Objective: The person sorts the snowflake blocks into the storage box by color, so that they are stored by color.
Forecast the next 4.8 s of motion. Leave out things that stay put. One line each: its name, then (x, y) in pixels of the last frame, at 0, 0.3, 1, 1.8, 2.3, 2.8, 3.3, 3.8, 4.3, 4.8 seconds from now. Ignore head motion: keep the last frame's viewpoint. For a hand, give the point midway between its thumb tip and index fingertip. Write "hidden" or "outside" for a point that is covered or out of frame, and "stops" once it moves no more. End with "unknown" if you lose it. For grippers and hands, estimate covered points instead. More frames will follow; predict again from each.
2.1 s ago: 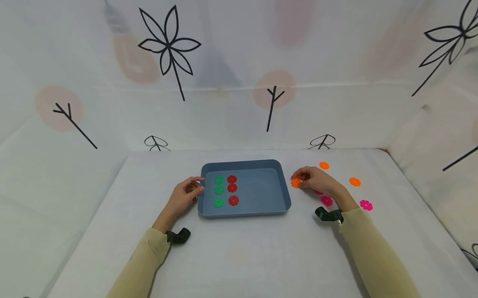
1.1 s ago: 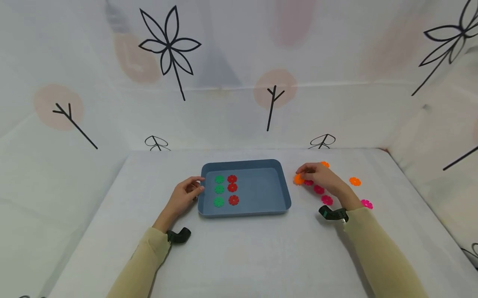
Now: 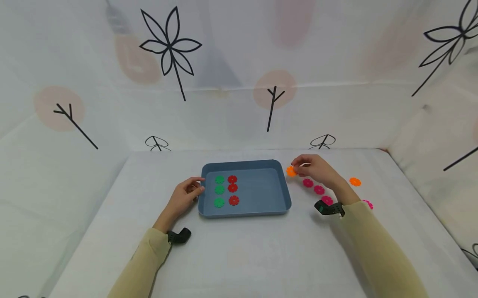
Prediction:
orange snowflake block: (291, 172) (285, 167) (262, 168) (252, 170) (252, 175) (251, 176) (247, 178) stops
right hand: (300, 168) (294, 165) (270, 166) (261, 168) (260, 173) (260, 175) (258, 176) (257, 175) (258, 174) (258, 170)

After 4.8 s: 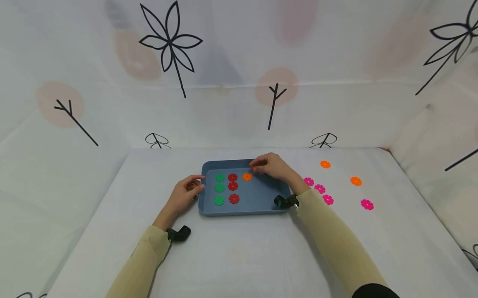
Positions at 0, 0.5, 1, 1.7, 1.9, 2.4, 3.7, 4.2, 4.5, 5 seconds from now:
orange snowflake block: (326, 164) (326, 164) (326, 164) (326, 164) (326, 164) (326, 164) (324, 165) (324, 165) (324, 165) (316, 163)
right hand: (258, 168) (270, 161) (310, 159) (337, 163) (337, 164) (336, 165) (336, 166) (336, 164) (336, 163) (326, 159)

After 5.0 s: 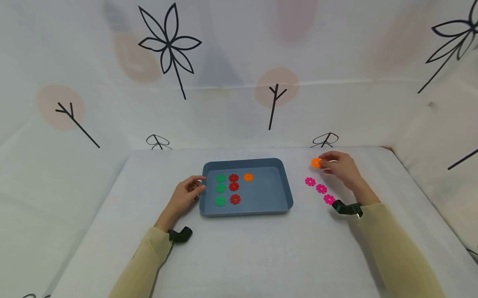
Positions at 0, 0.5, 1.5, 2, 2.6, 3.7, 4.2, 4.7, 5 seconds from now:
orange snowflake block: (317, 163) (299, 163) (259, 188) (254, 193) (251, 186) stops
right hand: (328, 159) (309, 161) (267, 184) (261, 189) (260, 183) (258, 182) stops

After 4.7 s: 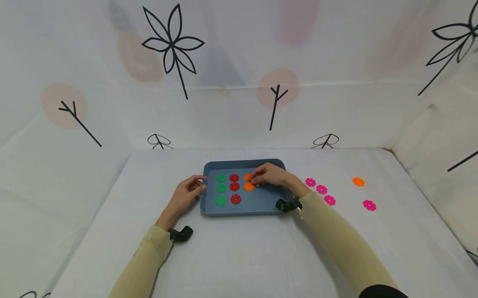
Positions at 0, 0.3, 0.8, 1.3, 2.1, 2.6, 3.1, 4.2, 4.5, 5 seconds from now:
right hand: (257, 182) (257, 180) (266, 170) (301, 162) (367, 173) (369, 179) (369, 182) (364, 183) (366, 182) (365, 178)

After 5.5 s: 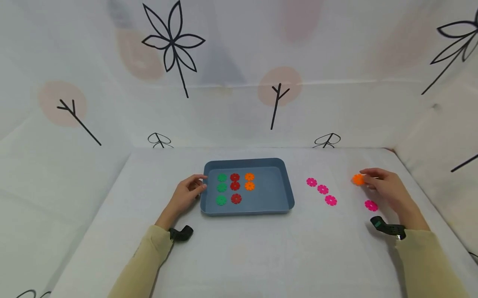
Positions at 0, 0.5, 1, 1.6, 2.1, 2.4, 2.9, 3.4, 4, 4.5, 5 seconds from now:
orange snowflake block: (358, 180) (345, 178) (320, 175) (290, 174) (269, 180) (261, 182) (253, 191) (252, 194) (252, 195) stops
right hand: (370, 174) (355, 173) (330, 171) (300, 170) (277, 176) (269, 179) (259, 187) (258, 190) stops

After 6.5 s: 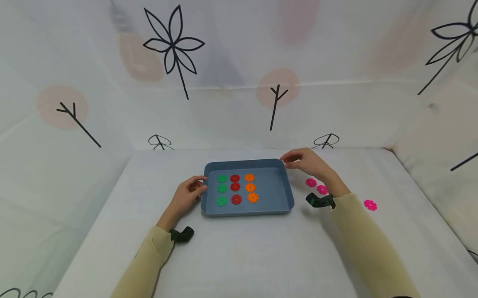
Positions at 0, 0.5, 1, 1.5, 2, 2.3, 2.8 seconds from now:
right hand: (291, 163) (321, 171) (322, 180) (320, 183) (320, 183) (322, 181) (325, 176)

